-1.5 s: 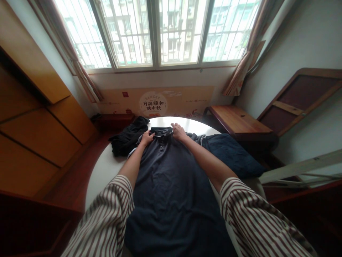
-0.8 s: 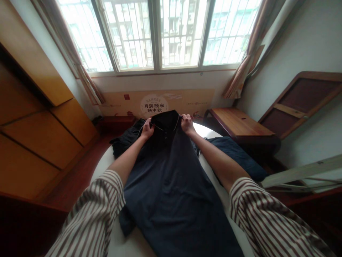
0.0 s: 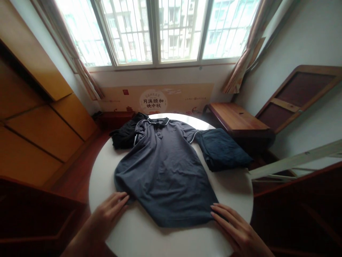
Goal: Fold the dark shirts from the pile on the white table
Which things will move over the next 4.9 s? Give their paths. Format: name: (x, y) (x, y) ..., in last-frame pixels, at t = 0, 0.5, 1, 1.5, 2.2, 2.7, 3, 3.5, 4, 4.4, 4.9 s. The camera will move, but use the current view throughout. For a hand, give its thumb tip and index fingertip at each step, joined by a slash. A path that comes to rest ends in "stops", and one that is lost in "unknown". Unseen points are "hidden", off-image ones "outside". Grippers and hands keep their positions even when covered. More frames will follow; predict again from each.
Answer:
dark gray polo shirt with white trim: (166, 164) (162, 173) (166, 174) (166, 174) (166, 174) (166, 172) (167, 171) (169, 173) (164, 170) stops
left hand: (124, 207)/(133, 199) (88, 216)/(93, 221) (171, 150)/(171, 144) (172, 150)/(170, 141) (172, 150)/(171, 141) (171, 148)/(170, 142) (158, 132)/(157, 130) (159, 130)/(159, 128) (143, 137)/(137, 134) (130, 126)/(130, 126) (137, 132)/(140, 130)
right hand: (221, 225)/(208, 214) (225, 233)/(219, 235) (194, 131)/(199, 130) (196, 121)/(196, 117) (185, 128)/(187, 126) (184, 126)/(186, 123) (174, 127)/(176, 125) (162, 141)/(163, 134) (157, 249)/(144, 211) outside/(143, 227) (160, 254)/(142, 243)

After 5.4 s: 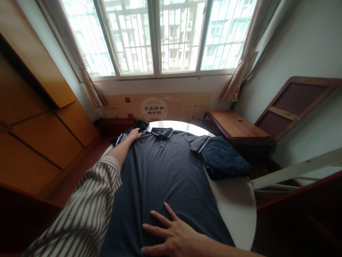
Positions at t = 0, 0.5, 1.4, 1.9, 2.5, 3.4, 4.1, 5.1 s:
dark gray polo shirt with white trim: (163, 180) (162, 182) (163, 175) (162, 169) (162, 173) (162, 176) (161, 181) hidden
left hand: (142, 134)/(141, 131) (138, 129)/(138, 128) (154, 130)/(154, 125) (158, 145)/(163, 141) (121, 237)/(129, 230) (88, 240)/(107, 224) (143, 190)/(145, 190) (165, 164)/(166, 161)
right hand: outside/(142, 254) (159, 256)/(145, 253) (177, 131)/(177, 130) (175, 157)/(173, 151) (229, 237)/(211, 225) (244, 250)/(226, 237) (208, 148)/(208, 150) unknown

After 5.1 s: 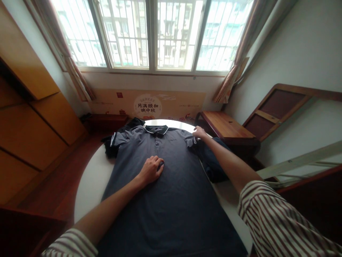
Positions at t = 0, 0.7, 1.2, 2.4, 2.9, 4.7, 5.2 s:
left hand: (163, 166)/(164, 163) (163, 166)/(164, 163) (163, 166)/(164, 163) (122, 136)/(115, 137) (123, 129)/(123, 125) (120, 132)/(119, 130) (143, 135)/(139, 131)

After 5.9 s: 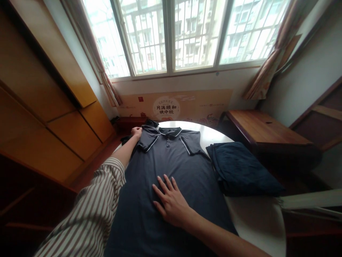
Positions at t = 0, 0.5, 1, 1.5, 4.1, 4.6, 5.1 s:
dark gray polo shirt with white trim: (170, 180) (166, 181) (167, 187) (164, 189) hidden (170, 168) (173, 169)
left hand: (143, 131)/(142, 130) (150, 157)/(152, 157) outside/(145, 254) (122, 254)/(137, 250) unknown

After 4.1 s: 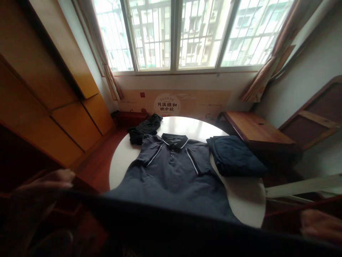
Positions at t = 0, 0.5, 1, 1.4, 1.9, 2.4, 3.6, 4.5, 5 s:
dark gray polo shirt with white trim: hidden (174, 156) (175, 159) (175, 160) (175, 159) (178, 156) (173, 153) (174, 156) (171, 165)

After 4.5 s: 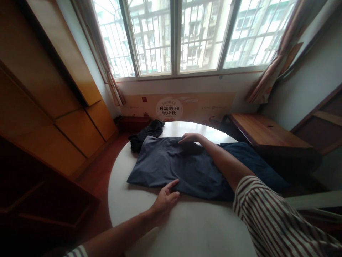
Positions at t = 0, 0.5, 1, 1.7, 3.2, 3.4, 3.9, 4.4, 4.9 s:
dark gray polo shirt with white trim: (177, 166) (174, 177) (175, 189) (181, 166) (177, 168) (177, 168) (179, 166) (183, 164) (184, 198)
left hand: (181, 193)/(179, 179) (156, 192)/(156, 183) (103, 179)/(98, 162) (158, 185)/(161, 173) (174, 158)/(174, 150) (162, 157)/(161, 150) (159, 150)/(158, 146) (146, 183)/(151, 183) (155, 169)/(154, 165)
right hand: (178, 145)/(183, 145) (185, 154)/(181, 150) (230, 151)/(220, 142) (199, 168)/(204, 148) (184, 154)/(187, 149) (194, 152)/(198, 150) (199, 150)/(199, 145) (229, 189)/(216, 186) (207, 177)/(203, 172)

